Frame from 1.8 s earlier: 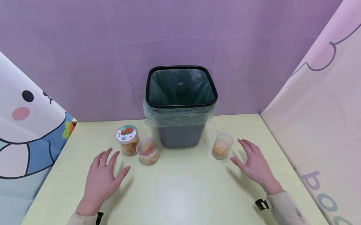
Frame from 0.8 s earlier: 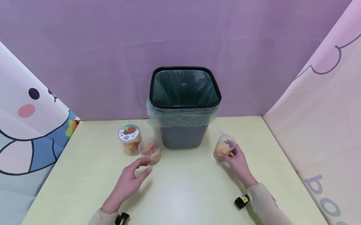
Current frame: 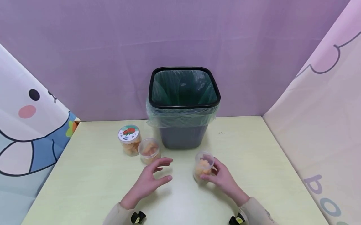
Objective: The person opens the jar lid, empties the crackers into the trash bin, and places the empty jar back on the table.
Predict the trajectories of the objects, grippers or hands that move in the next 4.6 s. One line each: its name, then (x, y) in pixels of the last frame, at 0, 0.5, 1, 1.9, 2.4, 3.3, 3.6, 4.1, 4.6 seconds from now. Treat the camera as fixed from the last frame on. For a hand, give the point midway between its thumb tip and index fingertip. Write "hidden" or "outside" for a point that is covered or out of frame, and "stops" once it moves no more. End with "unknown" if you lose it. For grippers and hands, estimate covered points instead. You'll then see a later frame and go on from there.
tall clear plastic jar: (203, 168) (189, 182) (187, 182) (182, 174) (187, 170) (189, 164) (187, 164) (189, 168) (191, 172)
small clear lid: (205, 160) (189, 174) (187, 175) (174, 163) (188, 154) (194, 150) (193, 150) (201, 154) (203, 159)
flower-shaped golden crackers: (202, 169) (189, 182) (187, 182) (185, 179) (186, 175) (187, 169) (184, 169) (186, 174) (188, 177)
left hand: (170, 168) (185, 174) (187, 176) (173, 162) (179, 167) (183, 175) (181, 174) (185, 178) (187, 184)
right hand: (201, 166) (187, 181) (184, 183) (186, 185) (184, 180) (189, 167) (197, 156) (196, 154) (196, 159)

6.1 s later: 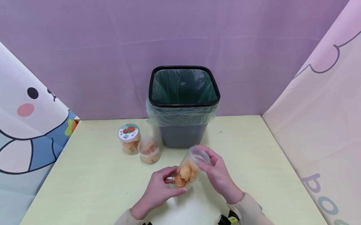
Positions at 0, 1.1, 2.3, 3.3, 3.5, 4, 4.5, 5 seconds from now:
tall clear plastic jar: (188, 168) (187, 165) (190, 168) (185, 173) (182, 169) (163, 152) (136, 130) (128, 106)
small clear lid: (199, 155) (197, 152) (198, 153) (209, 155) (212, 153) (213, 154) (220, 156) (227, 158)
flower-shaped golden crackers: (185, 174) (184, 170) (186, 173) (183, 177) (179, 175) (160, 158) (135, 137) (124, 113)
left hand: (183, 179) (182, 174) (183, 178) (179, 182) (176, 180) (156, 164) (132, 143) (119, 118)
right hand: (194, 155) (193, 153) (197, 155) (202, 156) (204, 155) (208, 155) (214, 157) (224, 156)

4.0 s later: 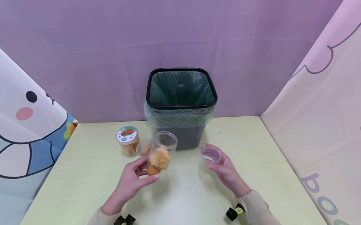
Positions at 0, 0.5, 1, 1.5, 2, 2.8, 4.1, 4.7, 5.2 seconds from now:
tall clear plastic jar: (161, 154) (135, 132) (126, 108) (132, 95) (134, 94) (137, 88) (140, 92) (145, 126) (171, 161)
small clear lid: (211, 155) (218, 157) (226, 159) (230, 159) stops
flower-shaped golden crackers: (159, 160) (133, 139) (122, 115) (126, 100) (128, 97) (129, 88) hidden hidden hidden
left hand: (154, 165) (130, 145) (118, 120) (121, 105) (122, 100) (121, 89) (124, 97) (136, 136) (164, 170)
right hand: (206, 156) (213, 158) (222, 157) (227, 159) (228, 159) (227, 156) (224, 156) (215, 159) (199, 166)

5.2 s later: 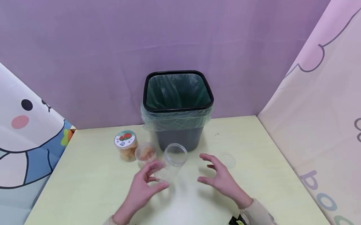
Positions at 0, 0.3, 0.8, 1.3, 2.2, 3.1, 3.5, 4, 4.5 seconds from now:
tall clear plastic jar: (170, 164) (185, 171) (192, 168) (209, 157) (219, 152) stops
wide clear plastic jar: (146, 154) (146, 154) (146, 154) (146, 154) (146, 154) (150, 154) (153, 159) (167, 170) (181, 174)
wide clear lid: (146, 151) (146, 151) (146, 151) (146, 151) (146, 151) (150, 150) (152, 154) (167, 163) (181, 168)
round golden crackers: (147, 156) (147, 156) (147, 156) (147, 156) (147, 156) (150, 156) (153, 161) (168, 171) (181, 177)
left hand: (164, 173) (179, 181) (179, 176) (157, 171) (138, 161) (149, 156) (151, 160) (165, 168) (178, 173)
right hand: (198, 168) (189, 171) (195, 164) (211, 154) (220, 153) (224, 162) (220, 169) (191, 180) (179, 180)

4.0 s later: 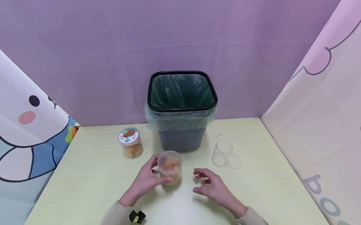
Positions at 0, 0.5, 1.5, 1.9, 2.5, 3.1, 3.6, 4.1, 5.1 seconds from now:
wide clear plastic jar: (170, 169) (183, 174) (182, 170) (184, 172) (187, 183) (185, 172) (184, 176) (183, 172) (177, 179)
wide clear lid: (169, 162) (184, 168) (188, 162) (190, 162) (191, 170) (190, 162) (188, 166) (191, 162) (205, 162)
round golden crackers: (170, 171) (183, 176) (180, 175) (182, 177) (185, 188) (182, 177) (181, 182) (180, 177) (175, 182)
left hand: (167, 167) (180, 173) (180, 174) (182, 177) (183, 188) (183, 179) (181, 183) (181, 176) (173, 186)
right hand: (193, 180) (180, 180) (187, 167) (188, 163) (191, 166) (185, 161) (192, 161) (188, 159) (202, 162)

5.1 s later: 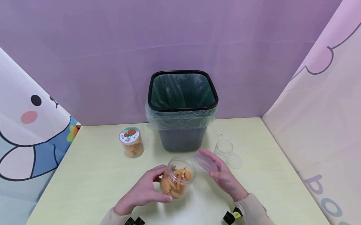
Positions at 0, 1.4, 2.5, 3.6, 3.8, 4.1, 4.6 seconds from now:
wide clear plastic jar: (177, 179) (126, 122) (137, 87) (150, 85) (152, 85) (152, 84) (150, 82)
wide clear lid: (205, 162) (219, 180) stops
round golden crackers: (175, 182) (126, 125) (134, 87) (145, 87) (146, 87) (149, 85) hidden
left hand: (174, 186) (126, 128) (128, 87) (140, 79) (143, 78) (142, 77) (137, 74)
right hand: (203, 161) (219, 177) (219, 172) stops

